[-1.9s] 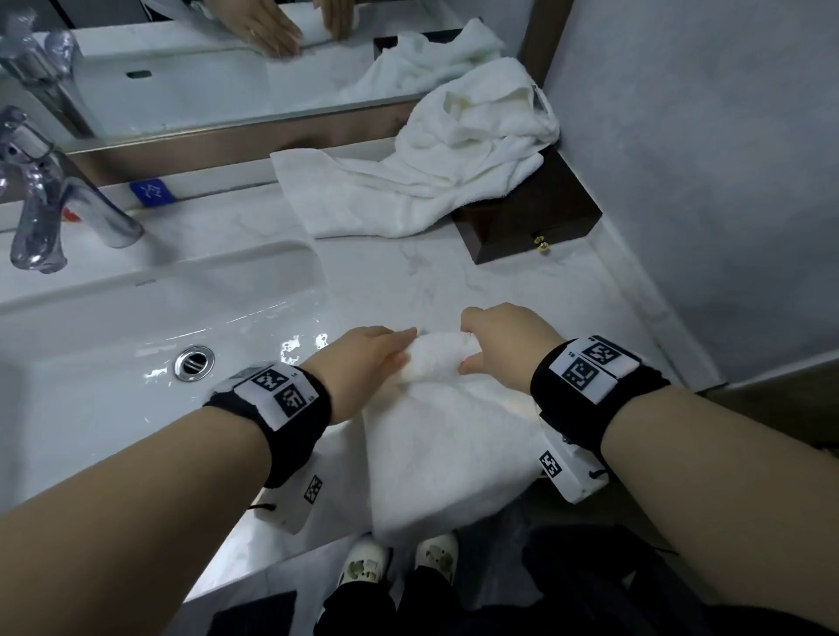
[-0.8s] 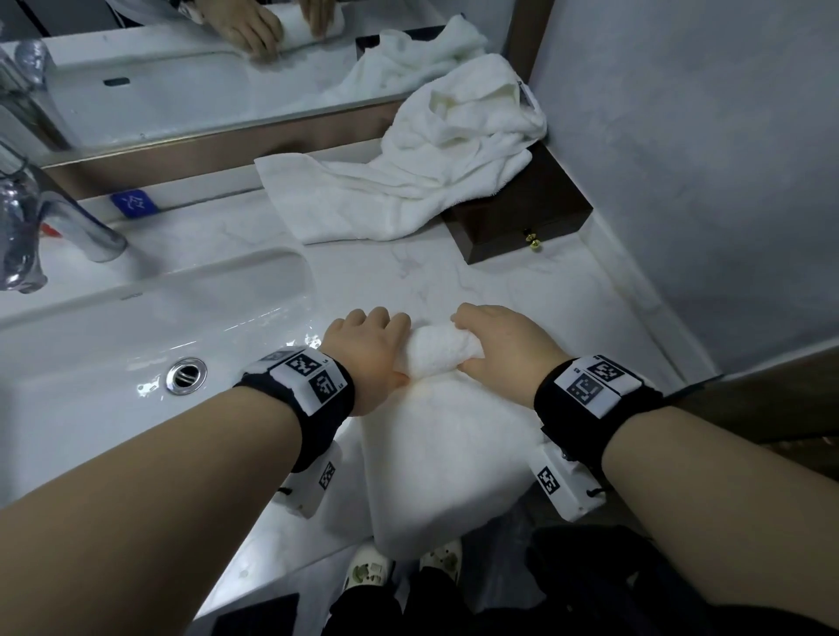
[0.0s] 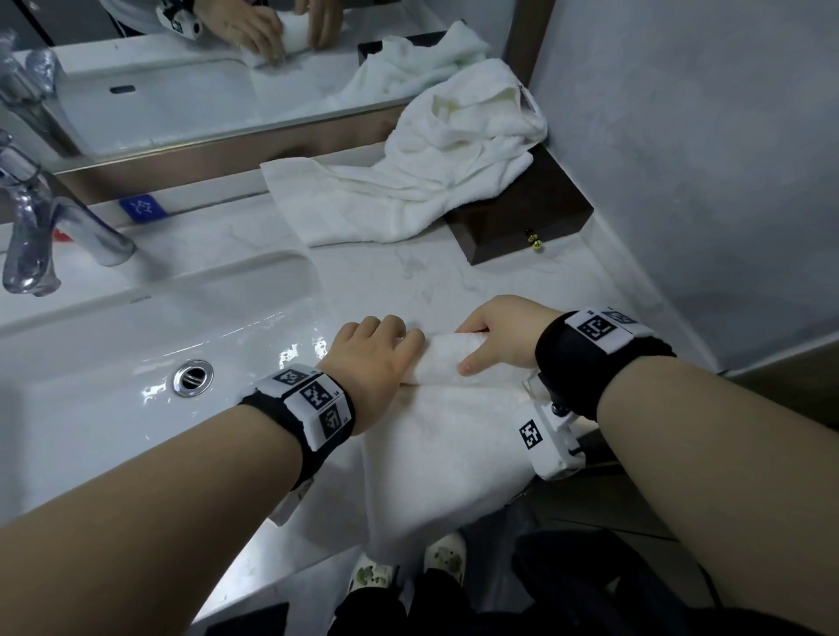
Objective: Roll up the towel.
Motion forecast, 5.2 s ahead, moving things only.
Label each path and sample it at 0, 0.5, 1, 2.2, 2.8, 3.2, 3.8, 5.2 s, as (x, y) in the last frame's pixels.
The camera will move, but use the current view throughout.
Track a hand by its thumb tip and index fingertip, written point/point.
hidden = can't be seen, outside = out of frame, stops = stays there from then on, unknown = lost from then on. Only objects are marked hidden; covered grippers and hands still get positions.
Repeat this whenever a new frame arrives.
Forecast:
white towel: (443, 426) (447, 430) (448, 434) (448, 446) (446, 445) (447, 424) (448, 397) (469, 398)
left hand: (384, 378)/(409, 340) (410, 362)/(410, 329) (412, 356)/(413, 340) (383, 393)/(417, 358) (413, 396)/(414, 359) (417, 389)/(402, 360) (396, 345)/(378, 324) (416, 357)/(400, 323)
right hand: (456, 372)/(455, 350) (459, 365)/(460, 350) (455, 361)/(457, 344) (458, 386)/(465, 344) (459, 397)/(474, 370) (457, 376)/(463, 347) (505, 378)/(524, 380) (539, 366)/(550, 369)

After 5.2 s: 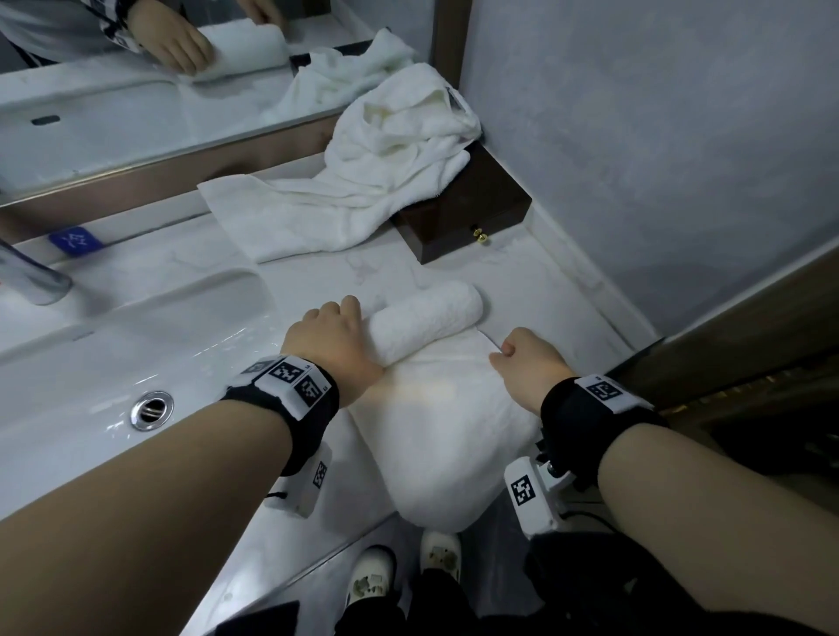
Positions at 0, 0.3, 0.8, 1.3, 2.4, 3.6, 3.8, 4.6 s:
white towel: (430, 393) (435, 397) (430, 394) (425, 367) (432, 364) (414, 351) (413, 345) (422, 345)
left hand: (374, 360)/(354, 329) (386, 357)/(370, 338) (373, 339)/(356, 307) (344, 335)/(337, 302) (362, 333)/(356, 302) (389, 317)/(370, 301) (390, 301)/(366, 282) (387, 319)/(375, 294)
right hand: (495, 354)/(505, 356) (486, 379)/(497, 368) (495, 415)/(503, 401) (507, 357)/(517, 358) (497, 381)/(479, 349) (430, 388)/(433, 334) (428, 396)/(435, 336) (451, 329)/(456, 313)

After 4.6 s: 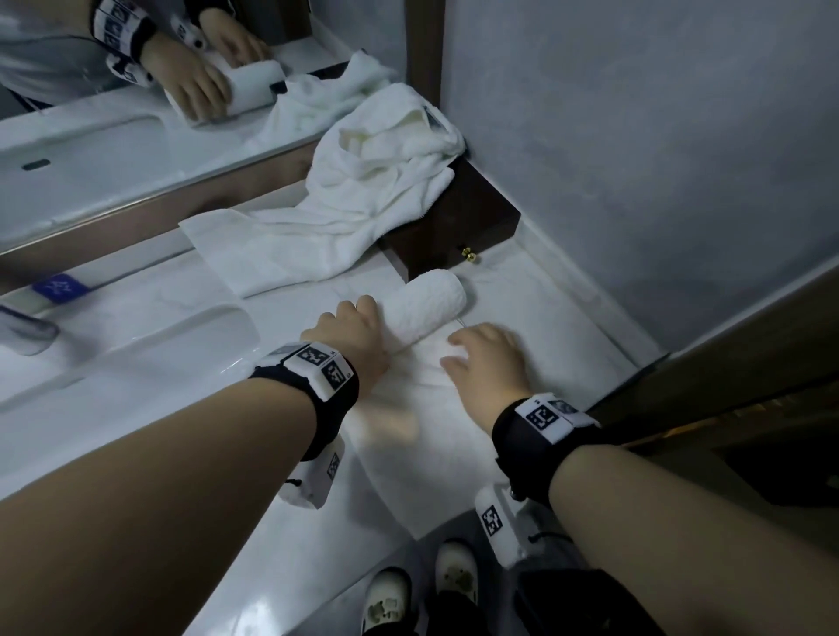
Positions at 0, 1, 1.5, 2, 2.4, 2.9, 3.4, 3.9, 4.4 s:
white towel: (413, 374) (413, 364) (417, 361) (406, 356) (398, 359) (392, 366) (390, 367) (404, 359) (408, 360)
left hand: (375, 349)/(361, 324) (380, 338)/(360, 307) (384, 336)/(367, 298) (385, 347)/(375, 303) (358, 368)/(346, 316) (367, 347)/(347, 311) (366, 349)/(355, 312) (367, 360)/(366, 314) (391, 363)/(378, 318)
right hand: (442, 355)/(447, 338) (456, 327)/(470, 328) (479, 327)/(472, 311) (408, 410)/(409, 377) (388, 448)/(375, 395) (376, 494)/(374, 387) (386, 460)/(407, 352) (393, 485)/(390, 377) (392, 486)/(392, 375)

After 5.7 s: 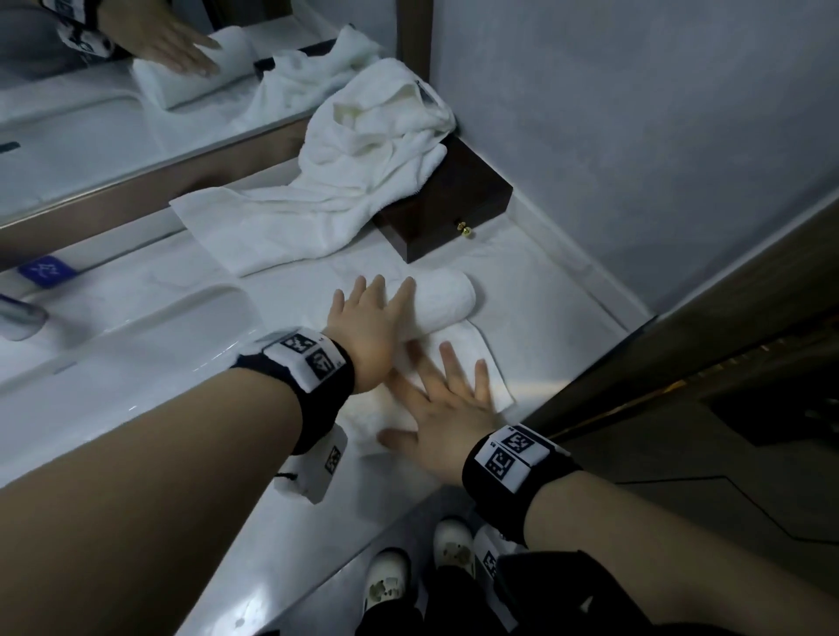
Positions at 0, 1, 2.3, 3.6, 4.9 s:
white towel: (417, 334) (406, 349) (431, 381) (411, 371) (405, 403)
left hand: (371, 340)/(405, 274) (383, 346)/(364, 322) (380, 413)/(412, 331) (345, 394)/(371, 350) (363, 443)/(372, 364)
right hand: (379, 431)/(386, 358) (389, 448)/(386, 382) (444, 367)/(441, 333) (440, 398)/(456, 349) (418, 439)/(446, 387)

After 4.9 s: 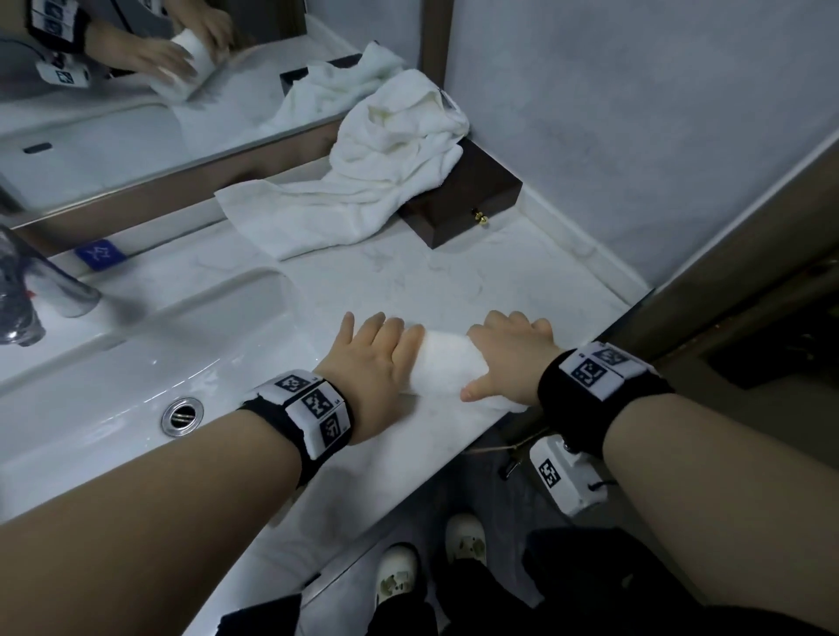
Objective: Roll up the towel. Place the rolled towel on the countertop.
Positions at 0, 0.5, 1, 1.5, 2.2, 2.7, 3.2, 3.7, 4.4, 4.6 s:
white towel: (443, 363) (444, 376) (446, 358) (448, 347) (473, 314) (533, 267) (539, 229) (536, 223) stops
left hand: (408, 399)/(413, 329) (391, 404)/(399, 371) (416, 360)/(429, 329) (416, 348)/(439, 310) (395, 348)/(381, 292) (386, 312)/(378, 278) (368, 276)/(365, 267) (320, 279)/(321, 269) (387, 202)/(364, 181) (416, 190)/(382, 157)
right hand: (457, 394)/(477, 351) (450, 411)/(469, 364) (447, 387)/(475, 350) (454, 369)/(476, 326) (489, 355)/(514, 315) (542, 299)/(568, 276) (546, 260)/(570, 234) (547, 250)/(571, 218) (541, 259)/(566, 212) (537, 265)/(552, 206)

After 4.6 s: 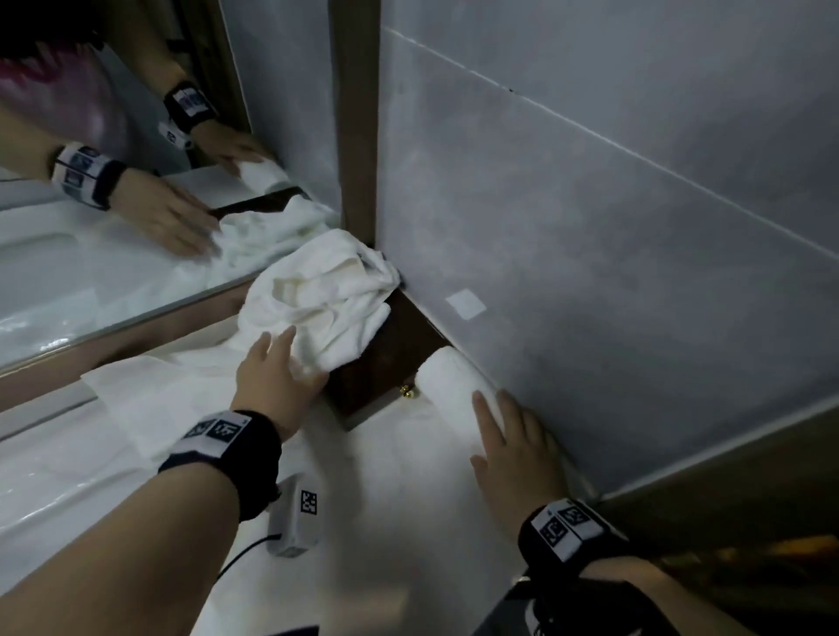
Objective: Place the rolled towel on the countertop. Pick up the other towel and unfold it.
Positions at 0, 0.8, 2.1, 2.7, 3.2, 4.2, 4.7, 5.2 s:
white towel: (275, 334) (284, 315) outside outside hidden outside outside outside
left hand: (324, 372)/(289, 330) (241, 319)/(239, 313) outside unknown
right hand: (468, 456)/(482, 391) (469, 451)/(477, 387) outside unknown

